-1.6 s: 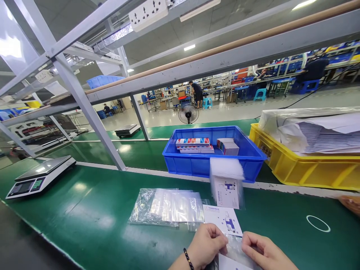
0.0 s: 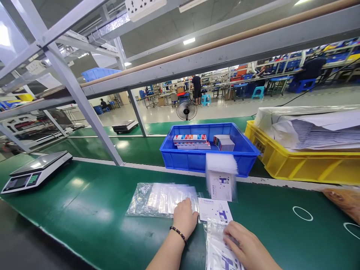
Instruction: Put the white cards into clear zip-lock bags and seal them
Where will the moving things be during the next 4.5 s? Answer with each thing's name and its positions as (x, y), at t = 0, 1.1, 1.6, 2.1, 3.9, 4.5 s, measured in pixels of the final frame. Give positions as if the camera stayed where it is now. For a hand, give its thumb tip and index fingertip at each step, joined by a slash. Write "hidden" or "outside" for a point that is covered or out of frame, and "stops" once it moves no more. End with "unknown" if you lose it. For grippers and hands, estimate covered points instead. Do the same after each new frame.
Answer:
clear zip-lock bag: (188, 204) (208, 240) (218, 247) (218, 245) outside (217, 244)
zip-lock bag with card inside: (222, 249) outside stops
left hand: (194, 212)/(193, 207) (206, 244)/(203, 251) (194, 249)/(192, 261) (207, 235)/(208, 254) (178, 247)/(179, 263) (200, 210)/(205, 217)
right hand: (225, 235)/(226, 242) (219, 238)/(210, 220) (217, 250)/(203, 225) (216, 260)/(204, 236) (228, 241)/(219, 236) (232, 218)/(226, 215)

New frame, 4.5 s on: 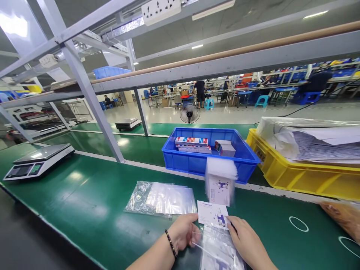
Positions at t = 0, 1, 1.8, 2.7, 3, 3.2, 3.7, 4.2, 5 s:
white printed card: (213, 214) (222, 222) outside outside outside (221, 269) outside outside (227, 268)
clear zip-lock bag: (213, 246) (218, 256) (223, 264) (222, 262) (222, 264) (220, 261) (223, 265) (223, 267) (227, 259)
left hand: (198, 211)/(202, 219) (204, 220)/(202, 229) (218, 243)/(219, 250) (217, 238)/(214, 240) (216, 240)/(214, 243) (208, 234)/(206, 222) (209, 246)/(211, 226) (211, 241)/(207, 221) (222, 238)/(219, 237)
right hand: (229, 222)/(223, 219) (240, 220)/(227, 209) (227, 248)/(229, 260) (217, 236)/(225, 247) (217, 238)/(223, 250) (225, 242)/(223, 237) (229, 249)/(232, 250) (230, 252)/(236, 256) (230, 245)/(228, 235)

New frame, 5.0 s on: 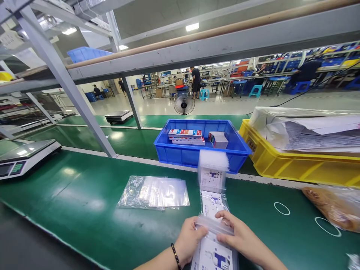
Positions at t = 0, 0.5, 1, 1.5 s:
white printed card: (215, 255) (216, 231) (219, 220) (221, 221)
clear zip-lock bag: (215, 246) (217, 227) (219, 217) (221, 218)
left hand: (212, 228)/(209, 226) (207, 200)/(210, 198) (200, 193)/(204, 195) (202, 196)/(205, 198)
right hand: (219, 234)/(218, 224) (221, 201)/(220, 201) (220, 193)/(220, 198) (225, 197)/(222, 202)

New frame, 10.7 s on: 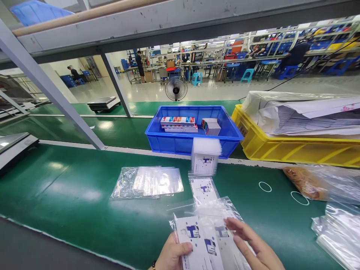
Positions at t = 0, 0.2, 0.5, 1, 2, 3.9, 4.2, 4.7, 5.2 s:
stack of bagged cards: (208, 240) (209, 239) (212, 239) (217, 236) (216, 241) outside (239, 245) (247, 245) (224, 221)
left hand: (194, 246)/(200, 232) (194, 246)/(199, 231) (193, 247)/(199, 238) (179, 242)/(178, 222) (196, 253)/(194, 219) (232, 254)/(216, 209) (222, 241)/(205, 202) (225, 238)/(214, 206) (211, 200)/(209, 204)

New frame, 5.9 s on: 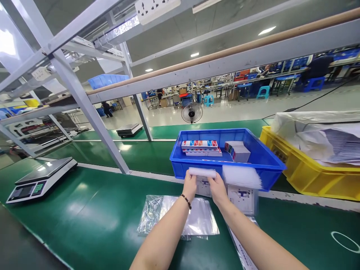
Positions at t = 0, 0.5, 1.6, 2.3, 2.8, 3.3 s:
white printed card: (247, 251) (247, 251) (253, 244) (258, 214) (250, 199) hidden
clear zip-lock bag: (247, 251) (247, 251) (251, 241) (256, 210) (248, 196) hidden
thick stack of bagged cards: (242, 189) (242, 189) (242, 189) (242, 189) (242, 186) (249, 198)
left hand: (196, 171)/(196, 170) (196, 168)/(195, 165) (230, 204)/(229, 205) (240, 200)/(241, 198) (237, 192)/(220, 176) (241, 196)/(236, 187)
right hand: (206, 170)/(206, 167) (204, 169)/(205, 165) (260, 260)/(251, 232) (249, 220)/(259, 203) (247, 198)/(259, 184) (252, 201)/(256, 185)

